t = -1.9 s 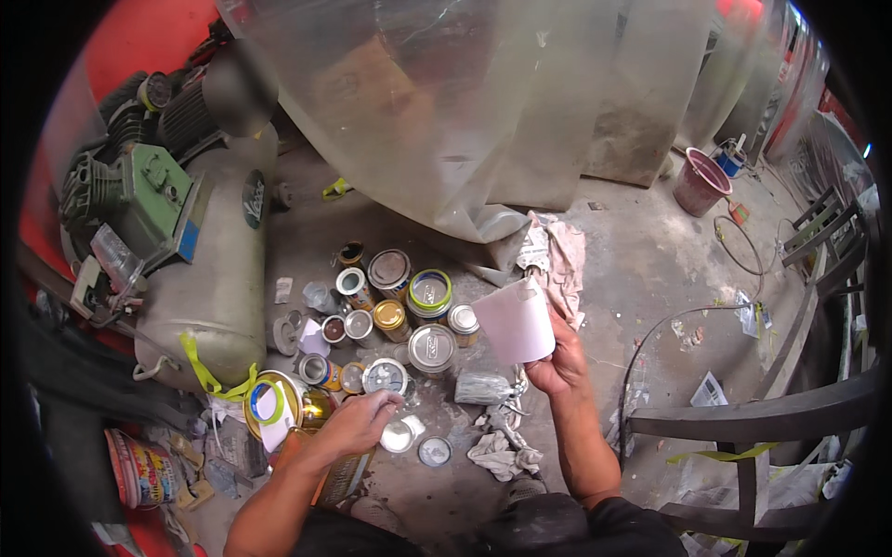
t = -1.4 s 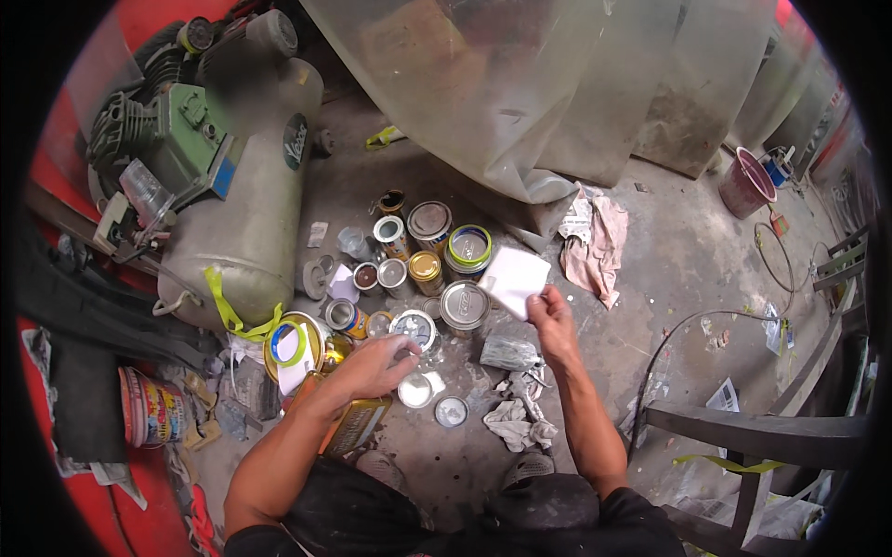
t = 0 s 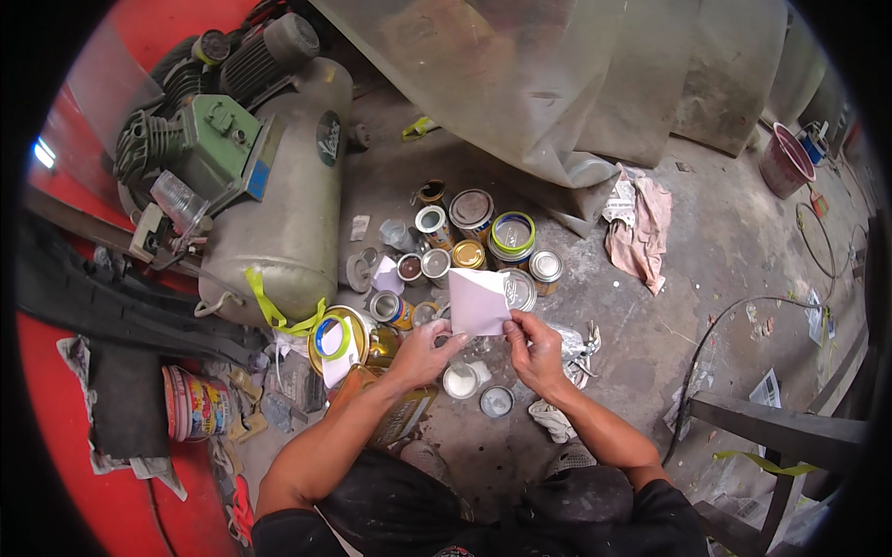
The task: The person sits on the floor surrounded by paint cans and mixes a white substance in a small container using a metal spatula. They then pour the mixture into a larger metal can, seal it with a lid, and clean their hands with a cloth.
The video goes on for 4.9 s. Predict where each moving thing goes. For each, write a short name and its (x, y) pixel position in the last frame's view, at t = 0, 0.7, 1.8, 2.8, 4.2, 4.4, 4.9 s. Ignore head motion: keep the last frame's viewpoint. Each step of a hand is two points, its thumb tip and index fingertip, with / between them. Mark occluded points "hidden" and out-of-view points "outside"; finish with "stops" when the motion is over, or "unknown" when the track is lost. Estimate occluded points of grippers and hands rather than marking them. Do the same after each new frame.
pale pink folded paper sheet: (478, 302) (485, 309) (517, 273) stops
long flat metal spatula: (443, 338) (448, 341) (489, 353) (478, 364) (470, 364) stops
left hand: (464, 340)/(458, 332) (468, 335)/(462, 345) (448, 355)/(446, 345) (511, 556)/(524, 536) (511, 536)/(524, 524) stops
right hand: (507, 324)/(506, 315) (513, 318)/(509, 316) (494, 367)/(496, 340) (470, 376)/(484, 373) (463, 377)/(479, 375) (457, 377)/(470, 374) (461, 375)/(465, 370)

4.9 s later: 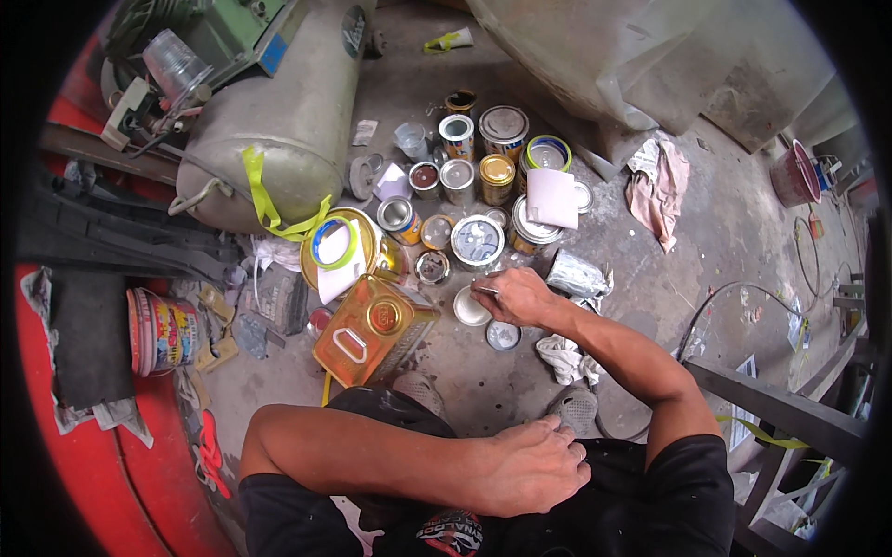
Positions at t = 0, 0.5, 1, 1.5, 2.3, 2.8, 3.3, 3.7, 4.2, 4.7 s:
long flat metal spatula: (485, 291) (486, 291) (490, 294) (485, 302) (480, 300) (473, 306) (470, 304) (481, 299) (493, 293) (488, 300)
left hand: (550, 484)/(565, 467) (549, 485)/(564, 467) (548, 484)/(564, 466) (549, 486)/(565, 465) (584, 471)/(610, 445) (414, 515)/(678, 359) (439, 538)/(787, 419) (520, 500)/(556, 475) (527, 527)/(572, 495) (548, 509)/(576, 482)

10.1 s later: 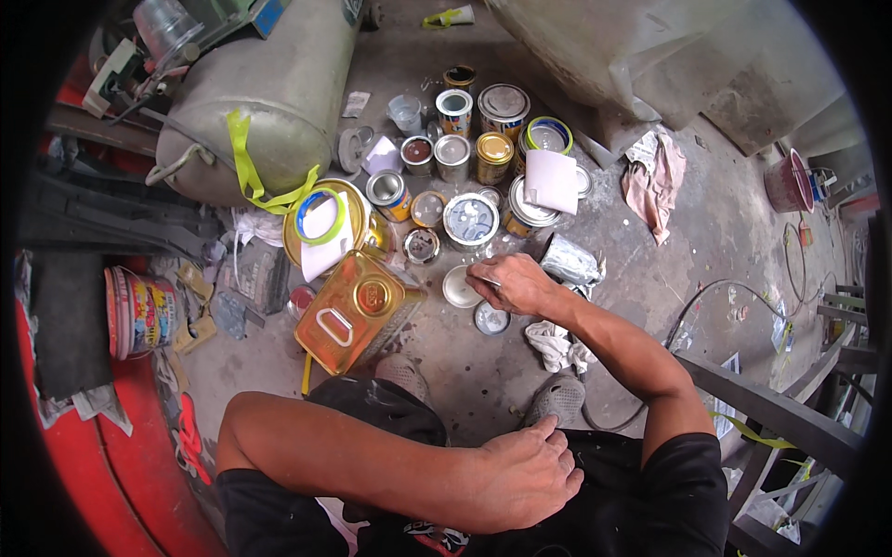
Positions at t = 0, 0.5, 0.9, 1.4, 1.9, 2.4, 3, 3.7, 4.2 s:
long flat metal spatula: (485, 281) (525, 232) (563, 209) (522, 270) (495, 295) (484, 287) stops
right hand: (474, 284)/(474, 278) (513, 226)/(514, 235) (543, 209)/(539, 216) (502, 289)/(495, 273) (493, 306)/(473, 291) (482, 295)/(469, 284) stops

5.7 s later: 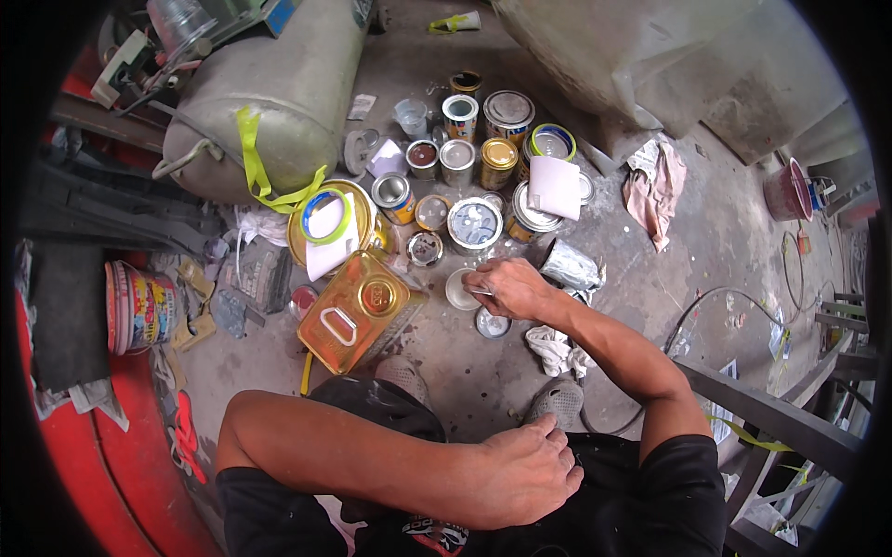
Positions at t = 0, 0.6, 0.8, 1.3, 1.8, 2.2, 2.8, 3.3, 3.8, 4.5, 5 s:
long flat metal spatula: (478, 288) (480, 286) (478, 289) (479, 291) (479, 292) (477, 292) (478, 289) (482, 288) (482, 290) (537, 230) (545, 220)
right hand: (479, 296)/(468, 285) (480, 294)/(472, 283) (478, 299)/(470, 288) (479, 297)/(472, 286) (480, 298)/(472, 288) (479, 297)/(475, 290) (479, 298)/(469, 286) (479, 297)/(472, 283) (477, 295)/(474, 284) (528, 228)/(527, 230) (535, 220)/(532, 221)

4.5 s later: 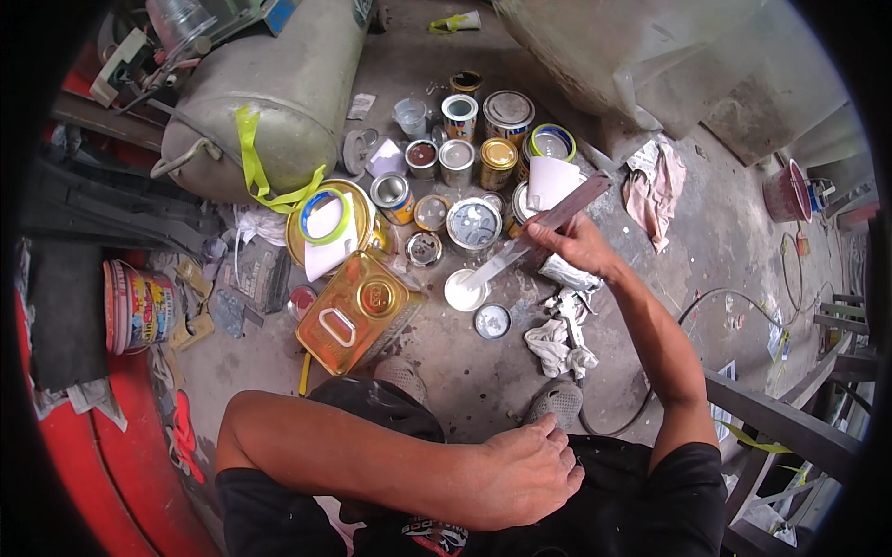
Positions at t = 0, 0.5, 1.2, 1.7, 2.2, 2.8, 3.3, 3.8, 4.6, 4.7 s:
long flat metal spatula: (537, 231) (545, 221) (504, 198) (485, 237) stops
paint spray gun with metal cup: (578, 277) (578, 277) (578, 277) (578, 277) (578, 277) (561, 276) (622, 293) (592, 353) (461, 374) (472, 376)
small crumpled white rag: (559, 347) (559, 347) (559, 347) (559, 347) (559, 347) (559, 347) (593, 328) (566, 331) stops
left hand: (539, 492)/(570, 466) (539, 489)/(569, 463) (537, 481)/(565, 456) (537, 483)/(565, 454) (525, 454)/(560, 420) (531, 415)/(556, 381) (549, 395)/(569, 352) (599, 398)/(613, 281) (482, 409)/(466, 336) (494, 411)/(479, 334)
right hand: (528, 229)/(526, 231) (535, 221)/(532, 221) (517, 221)/(507, 199) (505, 252)/(489, 234) (603, 264)/(615, 272) (555, 329)/(570, 294) (584, 331)/(612, 302) (561, 424)/(549, 401) (552, 307)/(548, 281) (557, 237)/(564, 215)

